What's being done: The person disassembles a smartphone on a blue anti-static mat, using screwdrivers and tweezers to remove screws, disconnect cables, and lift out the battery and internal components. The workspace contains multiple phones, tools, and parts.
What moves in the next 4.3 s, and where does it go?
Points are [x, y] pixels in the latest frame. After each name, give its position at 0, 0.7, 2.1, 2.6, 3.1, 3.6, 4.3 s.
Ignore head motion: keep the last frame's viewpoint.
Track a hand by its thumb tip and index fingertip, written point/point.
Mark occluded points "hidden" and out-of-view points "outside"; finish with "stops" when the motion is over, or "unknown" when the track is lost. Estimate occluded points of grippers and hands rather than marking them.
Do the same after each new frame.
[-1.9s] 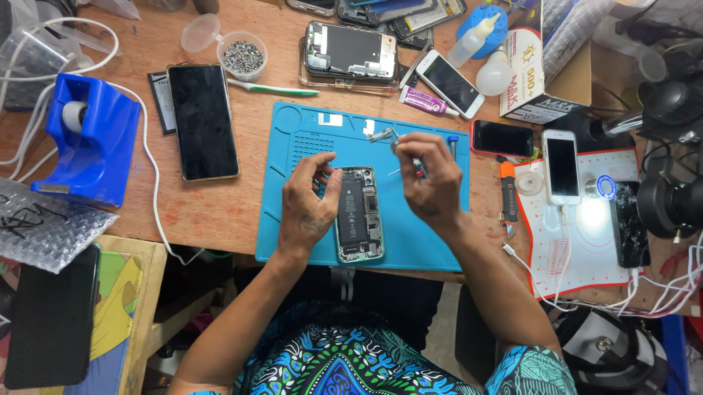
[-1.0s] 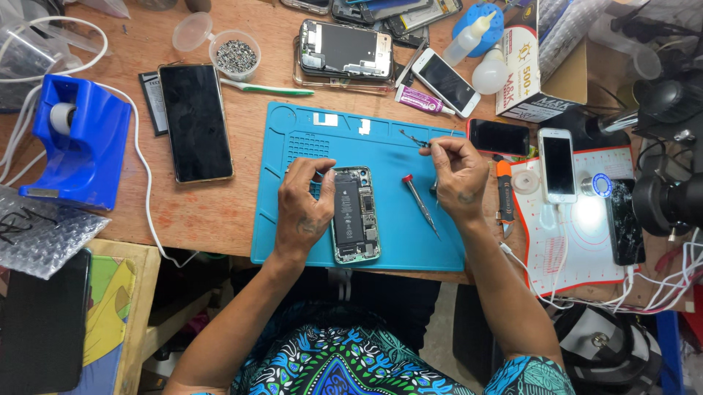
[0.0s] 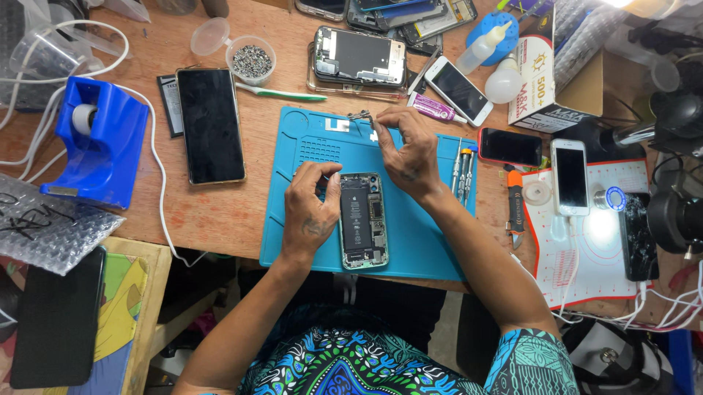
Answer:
small metal bracket with flex cable: [361, 116] [378, 128] [388, 139] [403, 143] stops
red-capped screwdriver: [386, 220] [386, 220] [386, 220] [386, 220] [386, 220] [472, 221] [452, 198]
left hand: [342, 171]/[344, 163] [301, 170]/[302, 156] [345, 201]/[349, 182] [362, 202]/[368, 183] [370, 196]/[384, 176] [368, 218]/[377, 190] [375, 248]/[370, 208]
right hand: [375, 124]/[379, 123] [374, 132]/[377, 129] [396, 171]/[401, 169] [424, 176]/[429, 167] [465, 202]/[476, 184] [460, 225]/[473, 205] [441, 200]/[471, 160]

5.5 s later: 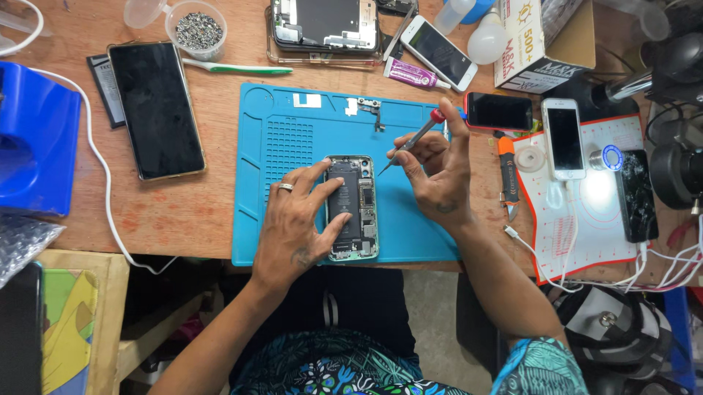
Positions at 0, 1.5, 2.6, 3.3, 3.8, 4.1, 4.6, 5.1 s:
red-capped screwdriver: [413, 139] [446, 180] [480, 192] [512, 221] stops
black-capped screwdriver: [463, 90] [463, 90] [513, 154] [565, 169] [513, 211] [482, 202] [463, 200] [490, 220]
blue-capped screwdriver: [462, 115] [488, 140] [503, 135] [536, 188] stops
yellow-capped screwdriver: [470, 86] [470, 86] [518, 154] [520, 208] stops
left hand: [346, 220]/[337, 184] [367, 194]/[361, 172] [474, 225]/[475, 193] [472, 218]/[487, 198] [360, 180]/[361, 166] [366, 183]/[367, 172] [364, 179]/[365, 172] [371, 185]/[367, 181]
right hand: [399, 156]/[442, 104] [494, 127]/[498, 117] [479, 156]/[504, 138] [530, 171]/[540, 147] [476, 172]/[479, 152] [429, 182]/[462, 135] [432, 182]/[438, 145] [469, 186]/[482, 155]

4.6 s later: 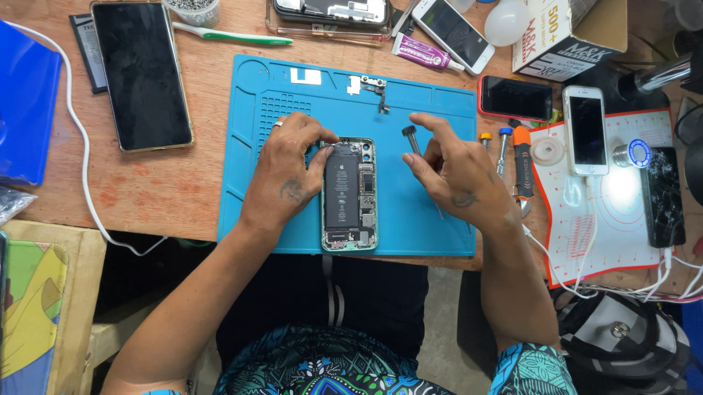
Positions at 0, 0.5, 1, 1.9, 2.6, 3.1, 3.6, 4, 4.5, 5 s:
black-capped screwdriver: [418, 157] [454, 184] stops
blue-capped screwdriver: [502, 155] [502, 155] [518, 155] [464, 171] [383, 198] [370, 208] [375, 203] [378, 206] [367, 205] [370, 209]
left hand: [331, 150]/[333, 143] [338, 156]/[334, 152] [338, 158]/[334, 152] [332, 159]/[329, 156] [333, 163]/[329, 159] [332, 165]/[328, 160] stops
right hand: [407, 158]/[416, 118] [448, 164]/[464, 131] [509, 165]/[511, 149] [442, 175]/[466, 161] [372, 203]/[393, 173] [363, 212]/[391, 177] [372, 205]/[400, 171] [371, 204]/[401, 171] [361, 212]/[381, 170] [381, 206]/[395, 172]

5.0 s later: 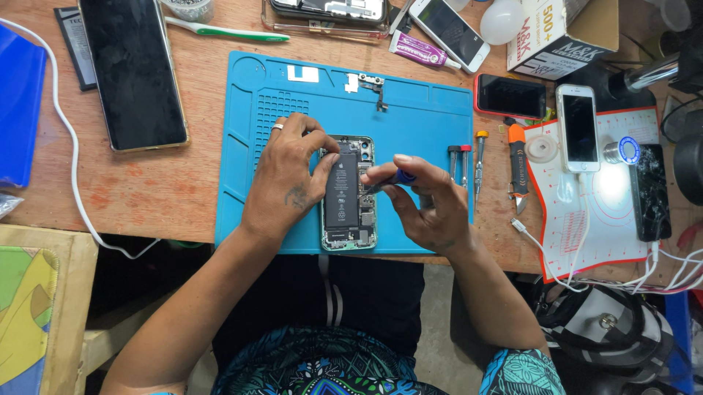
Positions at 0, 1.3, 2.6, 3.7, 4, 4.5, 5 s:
blue-capped screwdriver: [388, 182] [395, 190] [439, 186] [398, 209] [398, 207] [389, 210] [395, 213]
left hand: [336, 160]/[333, 154] [344, 168]/[343, 161] [261, 72]/[259, 67] [365, 209]/[368, 203] stops
right hand: [383, 193]/[397, 160] [389, 198]/[408, 169] [437, 188]/[477, 164] [393, 211]/[414, 187] [379, 214]/[406, 191] [379, 225]/[390, 199] [385, 222]/[395, 201]

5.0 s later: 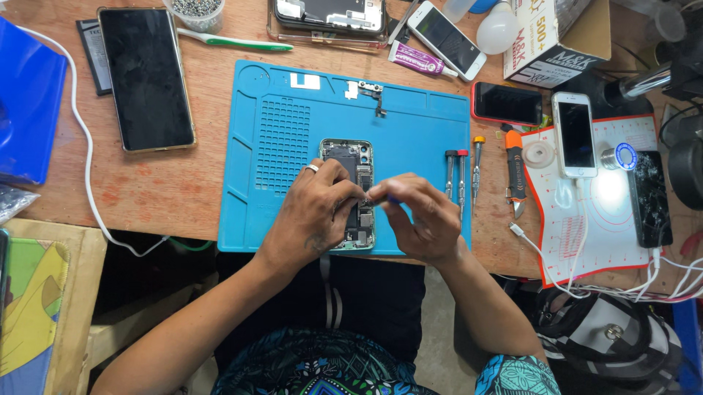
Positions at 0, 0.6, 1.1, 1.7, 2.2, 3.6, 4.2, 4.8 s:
blue-capped screwdriver: [384, 200] [382, 196] [398, 192] [418, 184] [423, 184] [397, 197] [401, 206] [394, 213]
left hand: [356, 202]/[360, 198] [354, 203]/[358, 199] [356, 215]/[358, 202] [307, 150]/[304, 145] [261, 83]/[261, 78] [362, 209]/[363, 203] stops
right hand: [376, 210]/[383, 187] [372, 206]/[387, 177] [393, 199]/[420, 167] [412, 189]/[448, 159] [414, 190]/[451, 160] [393, 201]/[413, 178] [383, 214]/[415, 194] [384, 224]/[400, 199]

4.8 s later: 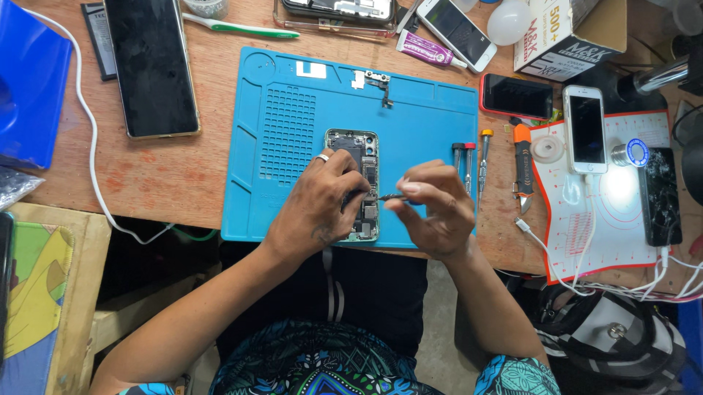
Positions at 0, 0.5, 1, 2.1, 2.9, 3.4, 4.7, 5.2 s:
blue-capped screwdriver: [397, 196] [395, 190] [408, 184] [416, 186] [443, 177] [439, 176] [403, 207] [404, 210]
left hand: [365, 197]/[364, 191] [365, 199]/[364, 191] [365, 199]/[367, 191] [374, 205]/[372, 193] [260, 58]/[256, 56] [258, 52]/[261, 43] [337, 178]/[340, 170] [334, 179]/[340, 171]
right hand: [387, 208]/[403, 182] [394, 202]/[411, 172] [403, 194]/[429, 163] [413, 191]/[445, 164] [441, 179]/[485, 154] [435, 177]/[476, 152] [370, 208]/[373, 188] [368, 204]/[370, 190]

